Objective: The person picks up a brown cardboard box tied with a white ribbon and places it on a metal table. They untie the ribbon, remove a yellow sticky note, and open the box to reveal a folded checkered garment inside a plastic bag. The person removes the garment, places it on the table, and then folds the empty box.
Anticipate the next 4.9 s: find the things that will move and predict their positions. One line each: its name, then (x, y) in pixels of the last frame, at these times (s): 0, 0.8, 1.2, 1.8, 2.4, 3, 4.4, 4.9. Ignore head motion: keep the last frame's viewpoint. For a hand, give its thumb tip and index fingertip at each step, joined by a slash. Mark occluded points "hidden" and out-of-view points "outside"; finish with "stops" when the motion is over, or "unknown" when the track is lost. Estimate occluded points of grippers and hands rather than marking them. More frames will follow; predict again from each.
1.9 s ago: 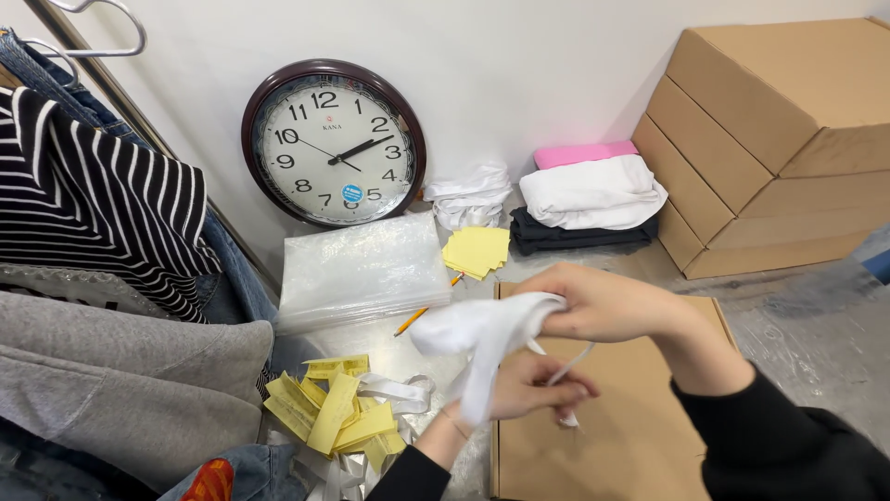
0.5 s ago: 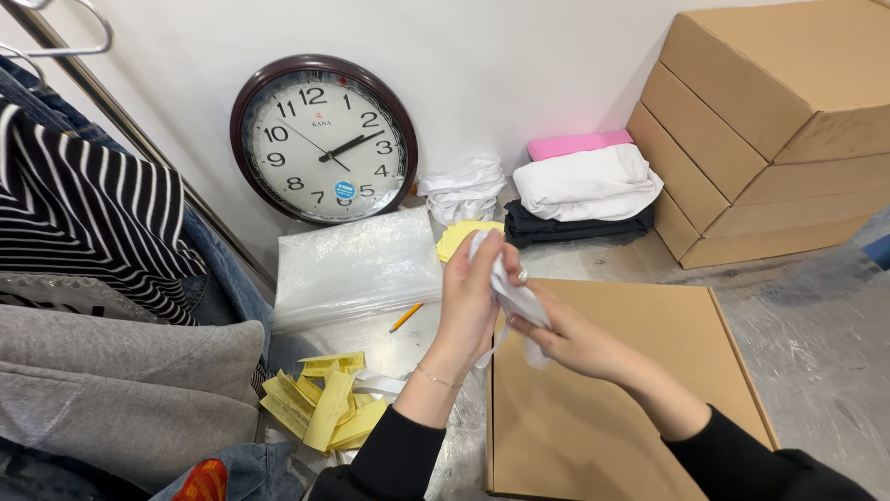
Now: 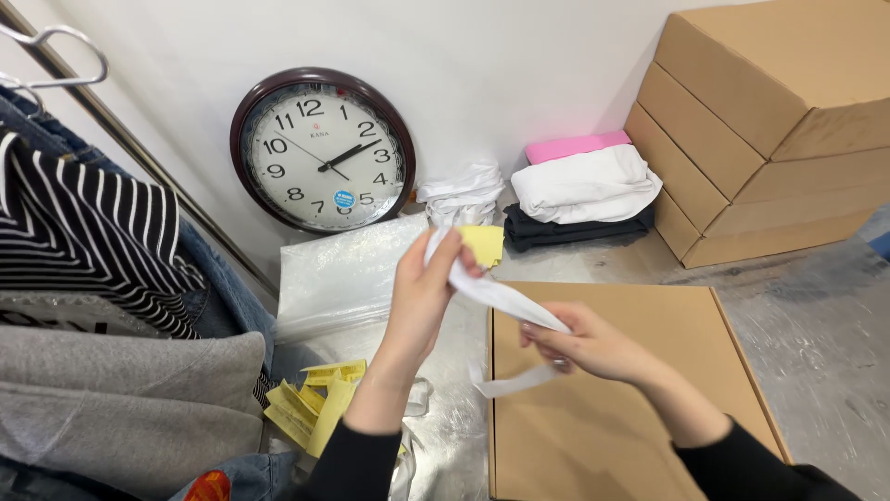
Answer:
white ribbon: (494, 295) (499, 330) (494, 328) (458, 308) (455, 291) (443, 270) (454, 172) hidden
left hand: (456, 236)/(469, 242) (529, 342)/(525, 324) (539, 361)/(519, 326) (424, 239)/(449, 281) (479, 271)/(486, 299) (439, 239)/(464, 239) (454, 298)/(460, 296) (458, 340)/(462, 333)
right hand: (524, 332)/(524, 345) (525, 333)/(506, 319) (514, 323)/(515, 323) (488, 376)/(480, 345) (499, 327)/(493, 335) (446, 294)/(447, 278) (550, 228)/(543, 227) (700, 300)/(689, 292)

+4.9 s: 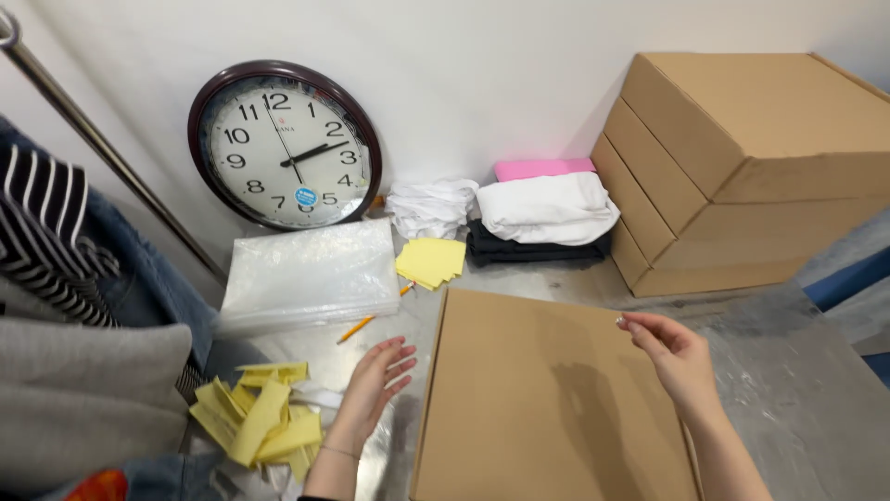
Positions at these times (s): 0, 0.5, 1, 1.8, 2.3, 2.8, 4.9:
brown cardboard box: (553, 404) (528, 387) (525, 396) (515, 392) (502, 306) (503, 305) (505, 434)
checkered garment: hidden hidden hidden (525, 372) (525, 372) (511, 354) (758, 348)
clear plastic bag: hidden hidden hidden (520, 374) (520, 374) (506, 362) (765, 354)
left hand: (397, 346)/(404, 340) (434, 475)/(415, 462) outside outside/(371, 444) (394, 289)/(378, 269) (389, 292)/(387, 289) outside
right hand: (633, 326)/(624, 318) (676, 458)/(699, 416) (707, 441)/(676, 444) (638, 404)/(628, 402) (635, 395)/(633, 373) (545, 333)/(585, 336) (708, 435)/(672, 435)

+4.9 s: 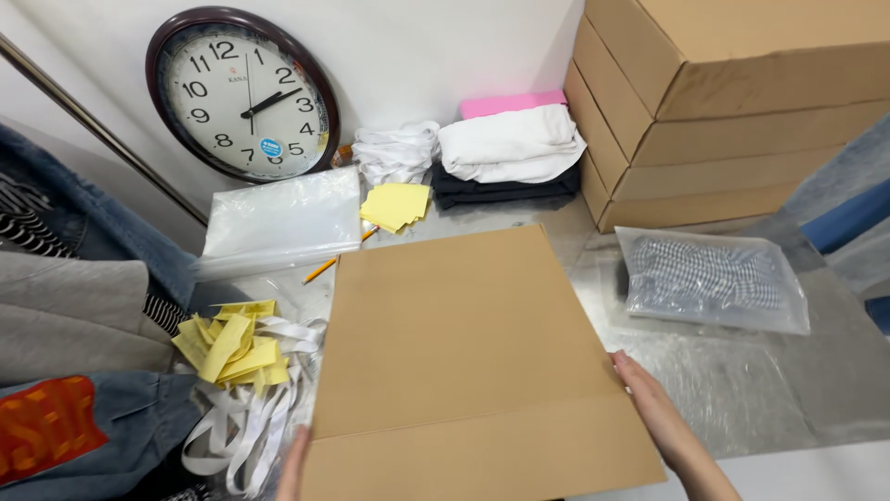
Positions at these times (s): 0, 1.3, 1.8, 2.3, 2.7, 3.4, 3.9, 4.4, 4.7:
brown cardboard box: (466, 369) (446, 241) (422, 206) (420, 228) (470, 329) (463, 278) outside outside outside
left hand: (324, 483)/(317, 434) (279, 299)/(280, 267) (262, 226)/(259, 200) (272, 265)/(275, 244) (310, 399)/(306, 357) (338, 397)/(341, 365) (602, 116)/(572, 71) outside outside
right hand: (615, 356)/(590, 360) (637, 202)/(627, 185) (602, 152)/(601, 134) (596, 190)/(583, 178) (647, 338)/(633, 318) (632, 337)/(620, 327) outside outside outside

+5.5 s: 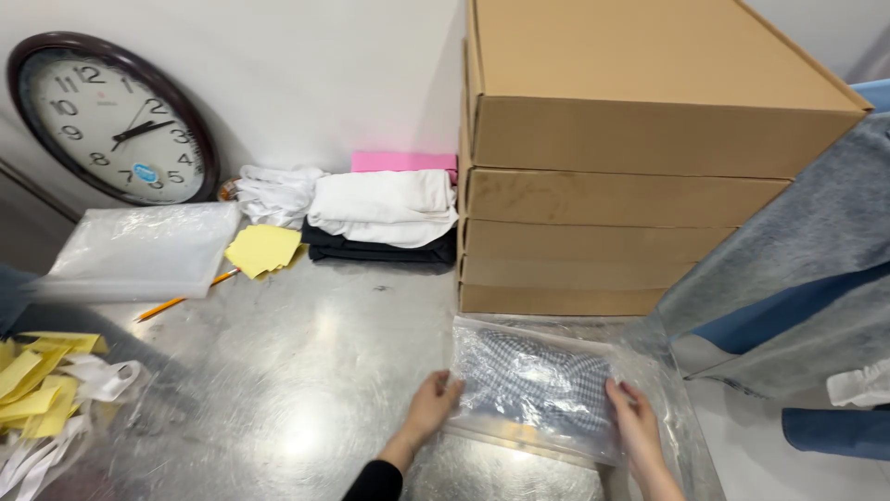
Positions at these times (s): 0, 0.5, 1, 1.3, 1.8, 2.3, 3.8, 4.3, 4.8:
checkered garment: (533, 383) (412, 400) (287, 364) (283, 314) (279, 291) (287, 291) stops
clear plastic bag: (533, 392) (412, 412) (283, 376) (273, 322) (265, 318) (260, 384) (264, 391) (267, 382) (249, 368)
left hand: (461, 380)/(454, 375) (335, 438)/(344, 438) (199, 398)/(210, 396) (201, 337)/(212, 336) (168, 355)/(178, 344) (146, 466)/(160, 450) (150, 478)/(152, 464) (144, 484)/(133, 477) (263, 382)/(273, 366)
right hand: (610, 378)/(619, 379) (478, 393)/(473, 395) (334, 356)/(350, 348) (320, 305)/(337, 294) (333, 333)/(338, 320) (310, 445)/(312, 422) (178, 477)/(174, 466) (295, 458)/(296, 445) (195, 437)/(187, 429)

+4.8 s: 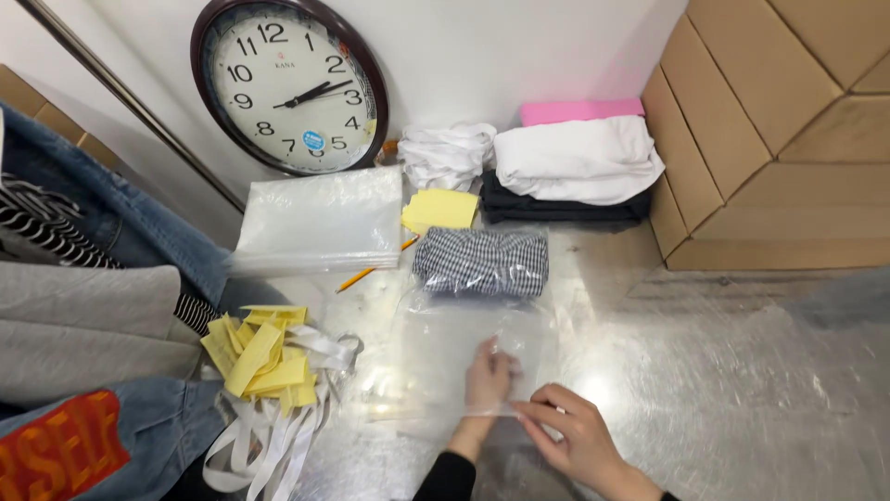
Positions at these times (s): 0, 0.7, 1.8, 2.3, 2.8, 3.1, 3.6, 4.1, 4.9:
checkered garment: (481, 262) (484, 271) (396, 467) outside (391, 438) (413, 376) (604, 186) (581, 104) (589, 109)
clear plastic bag: (477, 341) (495, 337) (495, 341) (473, 354) stops
left hand: (501, 355)/(496, 338) (487, 261)/(483, 272) (371, 485)/(385, 470) outside unknown
right hand: (522, 414)/(512, 407) (505, 241)/(507, 257) (503, 262)/(510, 264) (453, 363)/(467, 304) (505, 384)/(491, 333) (500, 339)/(486, 324) (703, 205)/(650, 214) unknown

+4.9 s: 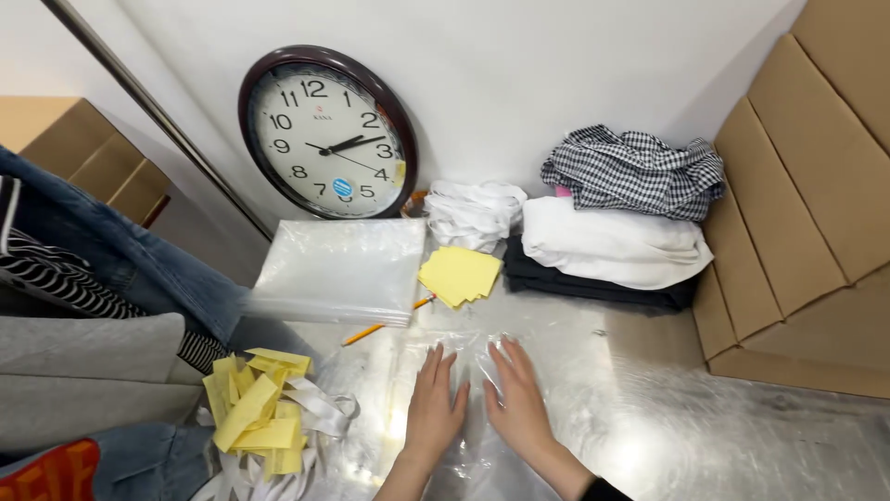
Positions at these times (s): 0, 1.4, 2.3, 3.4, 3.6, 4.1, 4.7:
clear plastic bag: (466, 411) (466, 411) (466, 411) (497, 457) outside outside outside
left hand: (465, 385)/(453, 356) (453, 443)/(436, 402) outside outside outside (410, 473)/(412, 476) outside
right hand: (491, 383)/(492, 349) (542, 377)/(548, 343) outside outside outside (565, 487)/(569, 498) (558, 482)/(582, 476)

